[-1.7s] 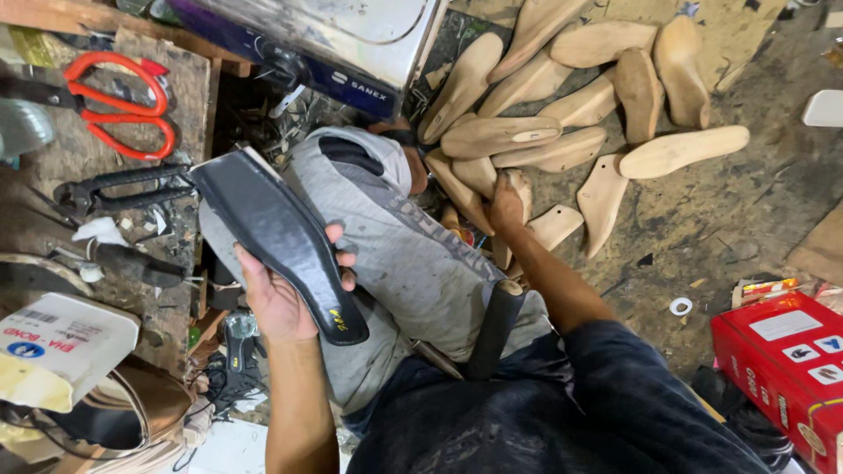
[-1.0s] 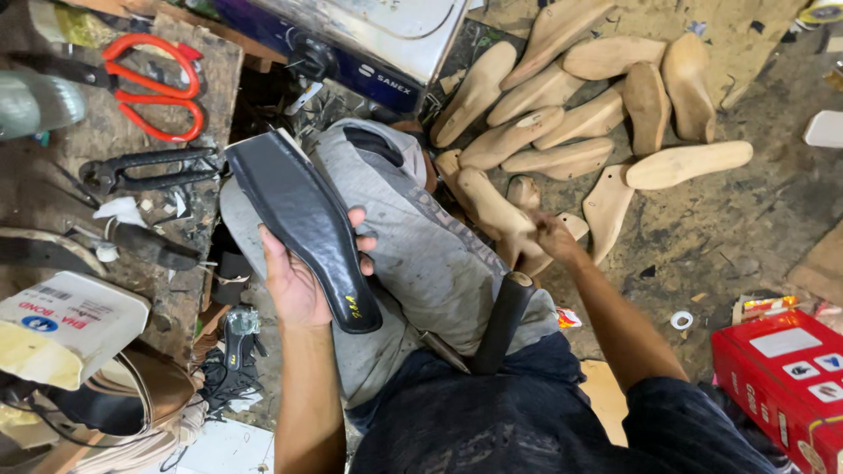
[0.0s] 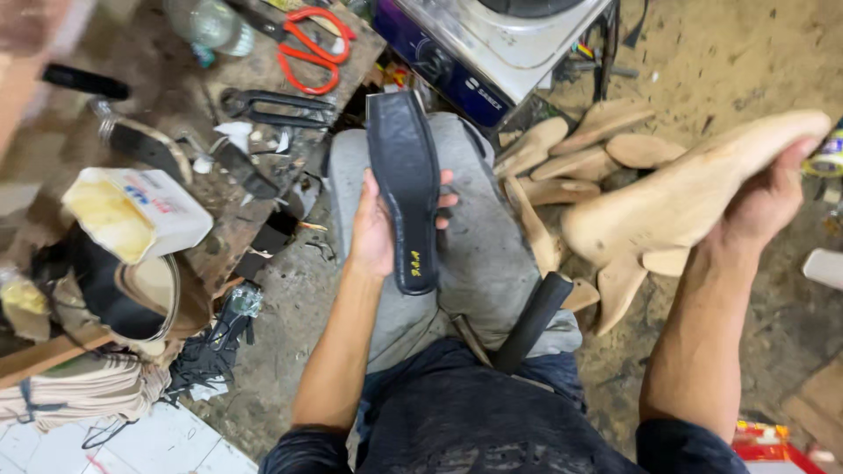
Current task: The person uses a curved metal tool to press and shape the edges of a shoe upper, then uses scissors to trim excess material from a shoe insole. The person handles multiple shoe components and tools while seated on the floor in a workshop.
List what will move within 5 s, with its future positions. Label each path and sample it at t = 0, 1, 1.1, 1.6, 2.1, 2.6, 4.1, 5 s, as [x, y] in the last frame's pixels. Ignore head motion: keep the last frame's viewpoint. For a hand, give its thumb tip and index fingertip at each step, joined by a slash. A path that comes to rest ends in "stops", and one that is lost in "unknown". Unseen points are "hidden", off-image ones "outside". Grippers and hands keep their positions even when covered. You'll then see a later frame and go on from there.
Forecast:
black and cream insole: [406, 188] [425, 226] [419, 215] hidden hidden hidden [408, 174] [374, 187]
wooden shoe last with oval mark: [685, 195] [474, 237] [453, 232] [390, 209] [354, 196] [350, 196] [428, 196] [400, 200]
left hand: [363, 172]/[425, 158] [387, 221]/[418, 185] [394, 216]/[410, 181] [331, 184]/[409, 166] [274, 183]/[352, 142] [269, 181]/[347, 140] [426, 212]/[452, 159] [366, 200]/[361, 187]
right hand: [790, 148]/[754, 128] [479, 297]/[504, 226] [457, 308]/[478, 235] [468, 294]/[454, 223] [427, 292]/[429, 237] [425, 289]/[425, 237] [465, 240]/[487, 192] [423, 225]/[376, 196]

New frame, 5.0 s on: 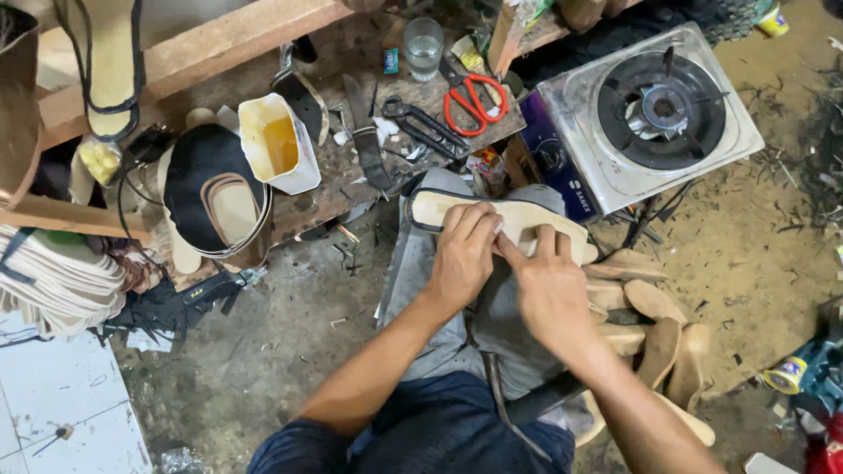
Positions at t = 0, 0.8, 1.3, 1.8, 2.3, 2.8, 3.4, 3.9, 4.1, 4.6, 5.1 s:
black and cream insole: [506, 222] [481, 219] [482, 217] [483, 218] [511, 229] stops
curved metal hammer with black handle: [543, 398] [543, 398] [543, 398] [543, 398] [543, 398] [543, 398] [580, 359] [565, 283] [565, 280] [556, 275] [555, 274]
black metal pincers: [424, 128] [409, 118] [417, 121] [428, 124] [443, 128] stops
left hand: [496, 229]/[499, 217] [478, 227]/[476, 213] [480, 226]/[476, 214] [480, 226]/[480, 211] [495, 235]/[499, 222] [493, 233]/[496, 224] [501, 232]/[500, 223] [502, 235]/[502, 225] [502, 235]/[503, 222] [512, 234]/[499, 194] [519, 238]/[499, 189]
right hand: [527, 268]/[499, 230] [412, 141]/[417, 121] [389, 114]/[386, 112] [409, 110]/[414, 106] [504, 232]/[513, 226] [516, 279]/[532, 267] [567, 361]/[579, 330] [543, 289]/[555, 262] [545, 288]/[559, 265] [541, 290]/[548, 276] [537, 292]/[549, 288]

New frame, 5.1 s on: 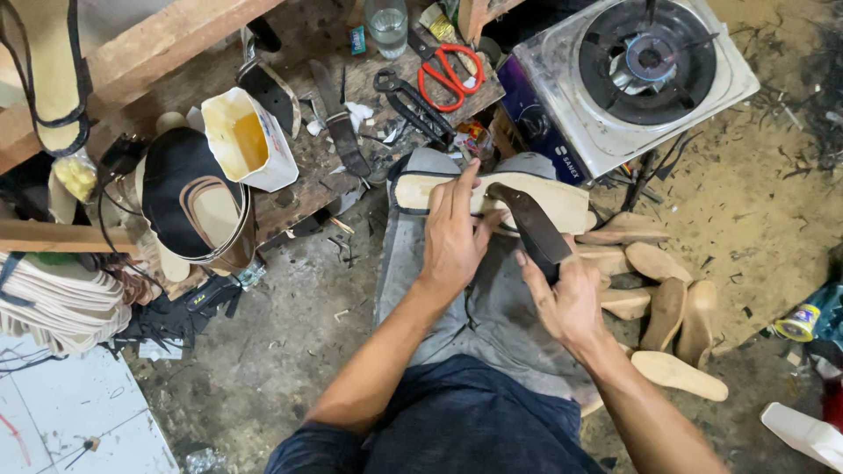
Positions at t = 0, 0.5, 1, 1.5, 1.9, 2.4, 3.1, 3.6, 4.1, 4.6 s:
black and cream insole: [493, 201] [496, 200] hidden hidden hidden [442, 95] [448, 146] [453, 152] [477, 181] [476, 199]
wooden shoe last with oval mark: hidden [502, 225] [477, 149] [477, 160] [473, 167] [458, 201] [456, 242] [458, 255] [472, 290] [471, 297]
curved metal hammer with black handle: [543, 242] [540, 389] [545, 374] stops
red-handled scissors: [445, 71] [445, 71] [445, 71] [445, 71] [445, 71] [445, 71] [446, 70] [530, 153] [536, 284] [541, 283]
left hand: [500, 209]/[474, 159] [476, 216]/[520, 179] [444, 136]/[499, 134] [457, 159]/[499, 149] [448, 166]/[497, 157] [441, 139]/[440, 126] [456, 179]/[456, 164] [456, 189]/[454, 177] [475, 220]/[476, 205] [491, 246]/[490, 230]
right hand: [526, 263]/[538, 257] [552, 346]/[563, 342] [518, 283]/[514, 282] [497, 292]/[508, 251] [487, 278]/[510, 226] [470, 320]/[483, 256] [443, 89]/[441, 48] [506, 169]/[526, 167] [526, 284]/[546, 271] [529, 283]/[552, 274]

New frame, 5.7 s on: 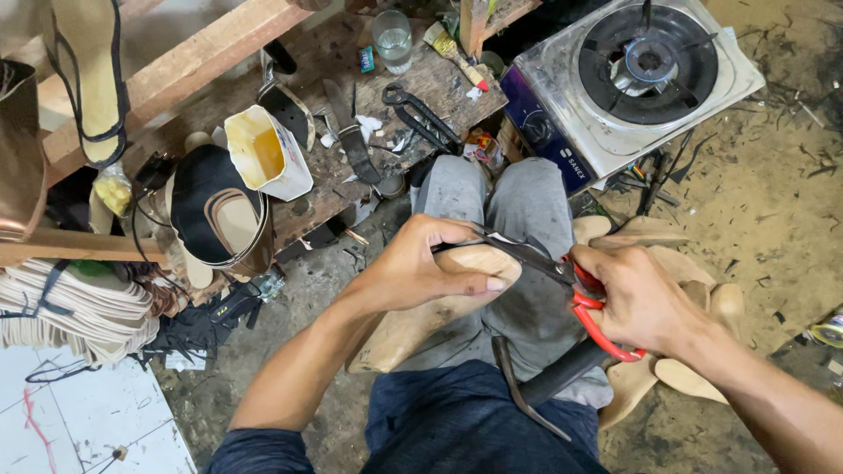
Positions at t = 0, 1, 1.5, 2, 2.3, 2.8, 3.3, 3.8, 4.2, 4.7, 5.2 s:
black and cream insole: [461, 242] [495, 194] [442, 158] [386, 120] [401, 101] [386, 101] hidden hidden hidden hidden hidden
wooden shoe last with oval mark: [435, 305] [522, 247] [474, 187] [401, 159] [384, 134] [366, 135] [357, 151] [361, 138] [402, 145] [499, 201] [502, 191]
red-handled scissors: [586, 292] [689, 272] [602, 218] [532, 277] [535, 275] [523, 277] [523, 145] [439, 88] stops
left hand: [487, 289]/[496, 261] [427, 228]/[410, 195] [517, 278]/[503, 233] [481, 220]/[459, 186] [462, 224]/[442, 180] [459, 229]/[436, 187] [437, 218]/[412, 186] [434, 213]/[412, 186] [478, 215]/[459, 191] [495, 263]/[483, 236] [454, 235]/[435, 187]
right hand: [581, 301]/[592, 280] [630, 301]/[650, 254] [595, 212]/[573, 217] [489, 270]/[516, 232] [511, 266]/[544, 276] [505, 266]/[526, 267] [518, 151]/[536, 143] [435, 103]/[453, 81] [511, 172]/[511, 205] [564, 213]/[570, 213] [588, 186]/[580, 194]

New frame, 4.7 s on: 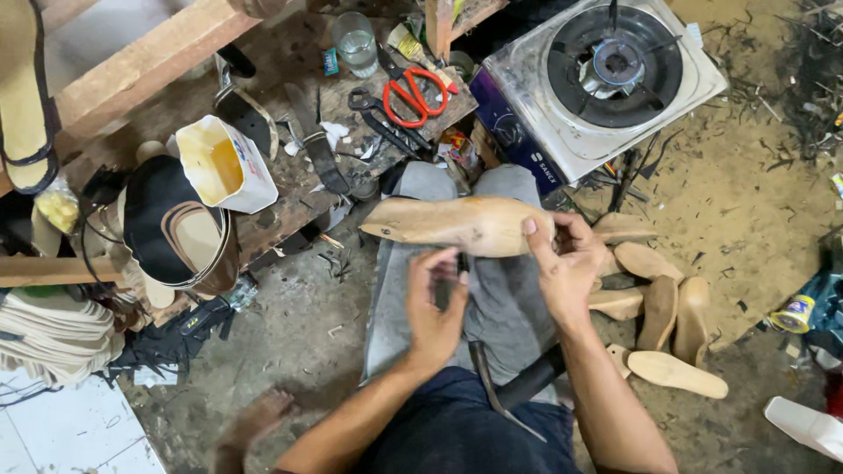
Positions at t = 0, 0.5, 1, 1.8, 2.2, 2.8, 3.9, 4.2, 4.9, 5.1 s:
wooden shoe last with oval mark: [461, 225] [473, 214] [466, 209] [477, 212] stops
nested stack of brown shoe uppers: [179, 226] [179, 226] [179, 226] [173, 214] [152, 232] [371, 190] [47, 21] [79, 53] stops
single glossy brown shoe upper: hidden hidden hidden hidden hidden [420, 237] [718, 147] [651, 101] outside outside
left hand: [465, 274]/[453, 247] [424, 247]/[402, 198] [548, 211]/[579, 151] [231, 238]/[183, 214] [193, 272]/[193, 277] [385, 308]/[396, 326] [104, 11]/outside [570, 220]/[607, 155] [626, 2]/outside [646, 14]/[649, 0]
right hand: [533, 223]/[540, 221] [557, 192]/[550, 199] [564, 193]/[558, 189] [552, 239]/[561, 226] [518, 247]/[520, 237] [449, 304]/[466, 233] [681, 230]/[688, 224] [578, 200]/[593, 183] [504, 285]/[502, 278] [501, 281]/[498, 272]

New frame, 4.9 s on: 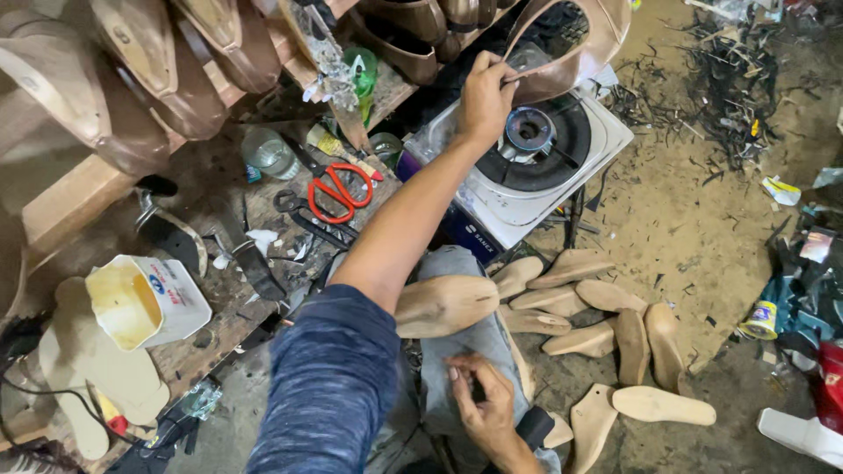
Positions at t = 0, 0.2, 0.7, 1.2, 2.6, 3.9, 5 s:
single glossy brown shoe upper: [569, 46] [595, 60] [533, 133] [505, 134] [521, 132] [408, 266] [416, 306]
left hand: [519, 80]/[517, 71] [541, 87]/[539, 76] [476, 142]/[476, 126] [459, 150]/[458, 139] [480, 148]/[473, 139] [247, 344]/[234, 302] [315, 345]/[318, 323]
right hand: [455, 371]/[451, 363] [453, 365]/[448, 356] [444, 363]/[440, 354] [433, 366]/[427, 357] [434, 367]/[429, 357] [557, 230]/[540, 230] [495, 285]/[506, 289]

